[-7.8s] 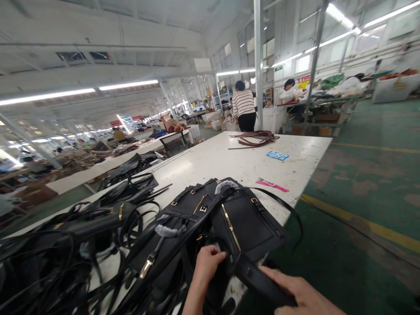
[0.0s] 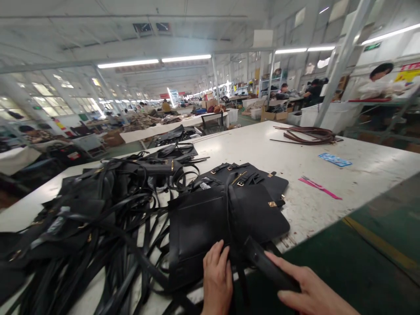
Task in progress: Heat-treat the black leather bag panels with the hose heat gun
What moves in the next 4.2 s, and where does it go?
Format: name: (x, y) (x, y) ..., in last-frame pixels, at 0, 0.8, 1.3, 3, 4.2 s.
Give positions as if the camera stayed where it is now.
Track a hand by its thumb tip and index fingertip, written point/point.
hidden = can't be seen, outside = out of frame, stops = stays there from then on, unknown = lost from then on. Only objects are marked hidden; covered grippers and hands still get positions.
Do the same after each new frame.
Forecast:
black hose heat gun: (270, 268) (234, 255) (211, 247) (264, 211) (294, 206)
black leather bag panel with gold zipper: (220, 226) (222, 226) (216, 232) (241, 229) (92, 178)
left hand: (225, 265)/(229, 249) (235, 274)/(237, 252) (194, 267)/(194, 251) (206, 223)/(200, 208) (142, 180)/(139, 177)

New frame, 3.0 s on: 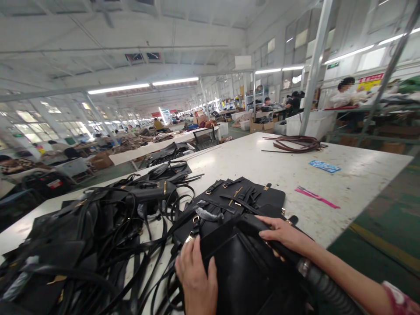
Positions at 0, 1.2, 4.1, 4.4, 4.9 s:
black hose heat gun: (269, 236) (299, 227) (288, 229) (286, 238) (229, 266)
black leather bag panel with gold zipper: (246, 271) (51, 245) (33, 291) stops
left hand: (206, 259)/(198, 240) (132, 215)/(128, 211) unknown
right hand: (262, 234)/(253, 216) (304, 238)/(299, 215) (278, 220)/(272, 209) (280, 235)/(271, 222) (229, 280)/(215, 262)

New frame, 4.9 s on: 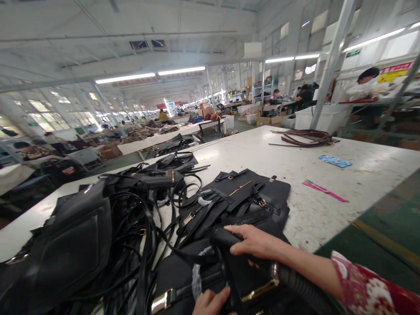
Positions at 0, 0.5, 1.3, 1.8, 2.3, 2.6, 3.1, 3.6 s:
black hose heat gun: (236, 243) (229, 243) outside (330, 271) (332, 268) outside outside (214, 308)
black leather bag panel with gold zipper: hidden (227, 281) (237, 281) (238, 269) (232, 273) (221, 278) (219, 271) (223, 267)
right hand: (237, 255)/(223, 240) (223, 248)/(214, 237) outside outside/(325, 252) outside/(331, 255) outside/(248, 282) outside/(211, 300) outside/(207, 283)

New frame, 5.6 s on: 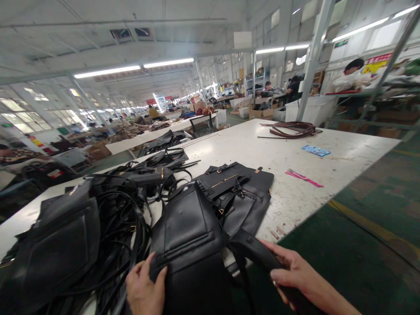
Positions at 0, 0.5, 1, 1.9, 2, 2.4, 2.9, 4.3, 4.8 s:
black hose heat gun: (264, 259) (262, 253) (248, 255) (246, 255) (244, 258) (237, 259) (227, 232) (213, 226) (201, 222)
black leather bag panel with gold zipper: (190, 254) (190, 252) (186, 252) (182, 253) (182, 254) (182, 254) (183, 264) (186, 246) (172, 260)
left hand: (160, 265)/(153, 255) (218, 254)/(218, 242) (212, 252)/(217, 249) (214, 250)/(219, 250) (212, 249)/(218, 250) (209, 252)/(213, 254) (217, 286)/(221, 285) (191, 202)/(188, 208) (123, 244)/(132, 242)
right hand: (271, 274)/(258, 238) (266, 266)/(256, 235) (253, 263)/(243, 234) (254, 272)/(246, 238) (255, 273)/(243, 243) (249, 272)/(234, 244) (226, 239)/(219, 215) (222, 252)/(212, 213) (201, 234)/(201, 208)

